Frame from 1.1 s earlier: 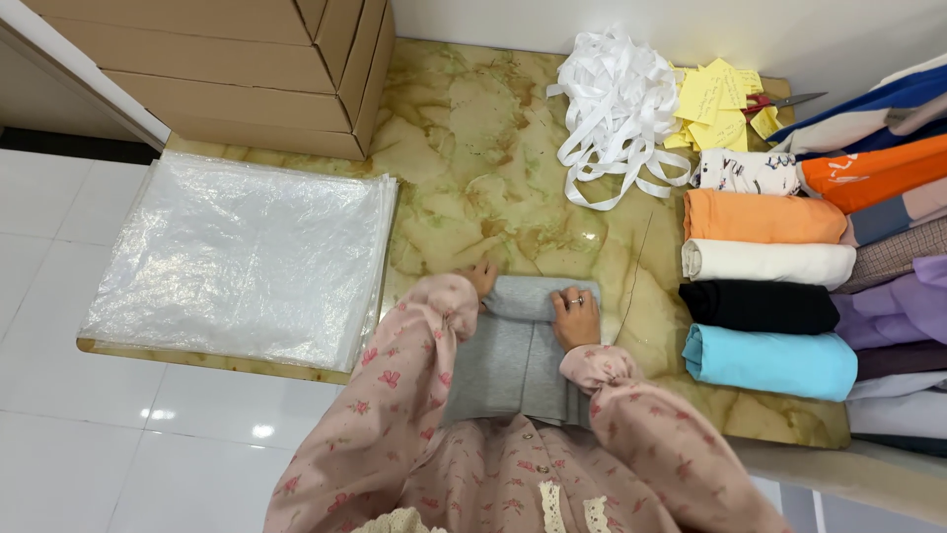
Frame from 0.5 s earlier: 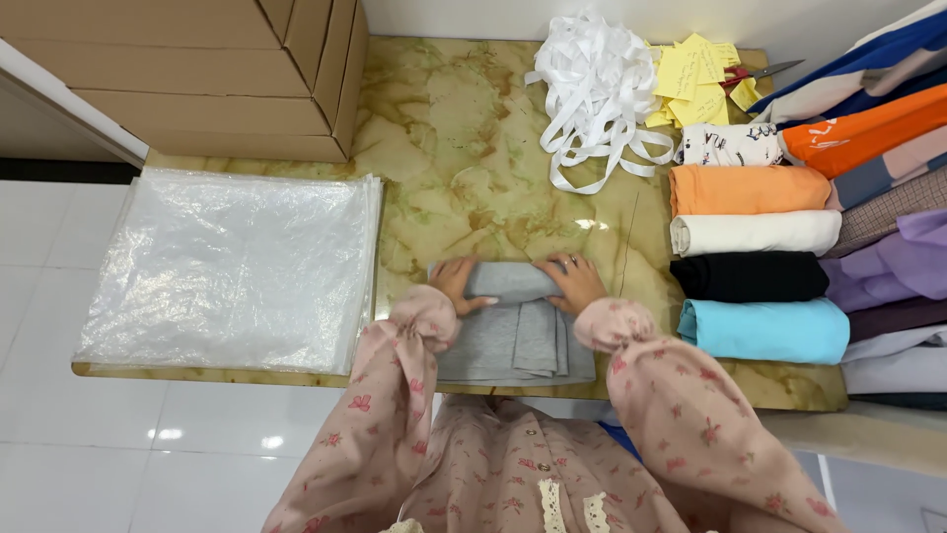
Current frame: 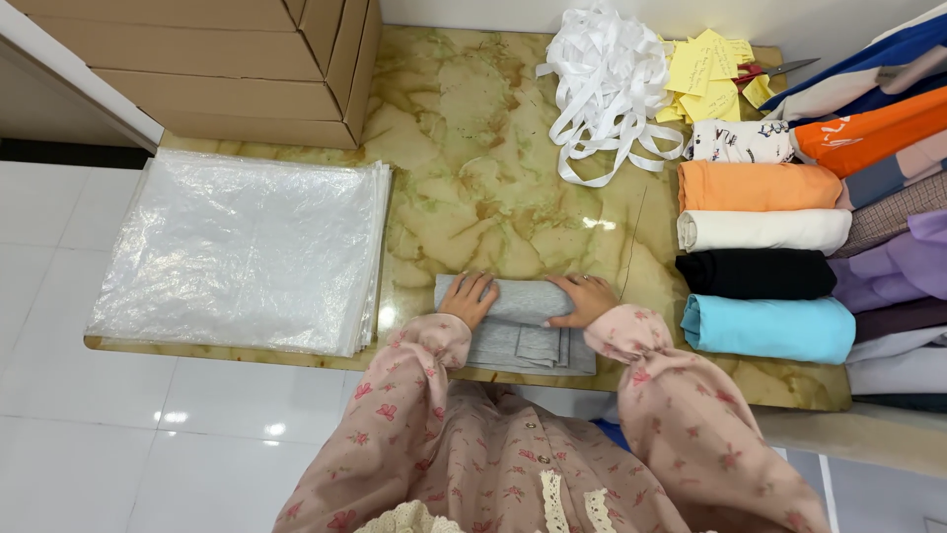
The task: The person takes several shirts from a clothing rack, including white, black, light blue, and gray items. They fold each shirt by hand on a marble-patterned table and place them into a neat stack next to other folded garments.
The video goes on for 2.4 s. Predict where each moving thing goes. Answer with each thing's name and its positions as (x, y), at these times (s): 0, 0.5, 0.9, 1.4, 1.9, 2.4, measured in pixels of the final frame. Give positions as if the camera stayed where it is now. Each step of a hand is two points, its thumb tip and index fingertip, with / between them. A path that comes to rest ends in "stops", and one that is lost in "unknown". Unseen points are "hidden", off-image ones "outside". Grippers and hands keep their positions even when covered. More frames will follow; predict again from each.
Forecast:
gray shirt: (518, 317) (520, 319) (506, 338) (515, 331) (696, 379) (729, 373)
left hand: (493, 293)/(497, 285) (485, 330)/(483, 296) (468, 324)/(442, 298) (471, 321)/(442, 304) (654, 373)/(625, 334) (689, 373)/(653, 334)
right hand: (546, 324)/(544, 277) (537, 346)/(546, 299) (552, 361)/(554, 324) (563, 321)/(599, 318) (784, 370)/(803, 395) (804, 367)/(833, 384)

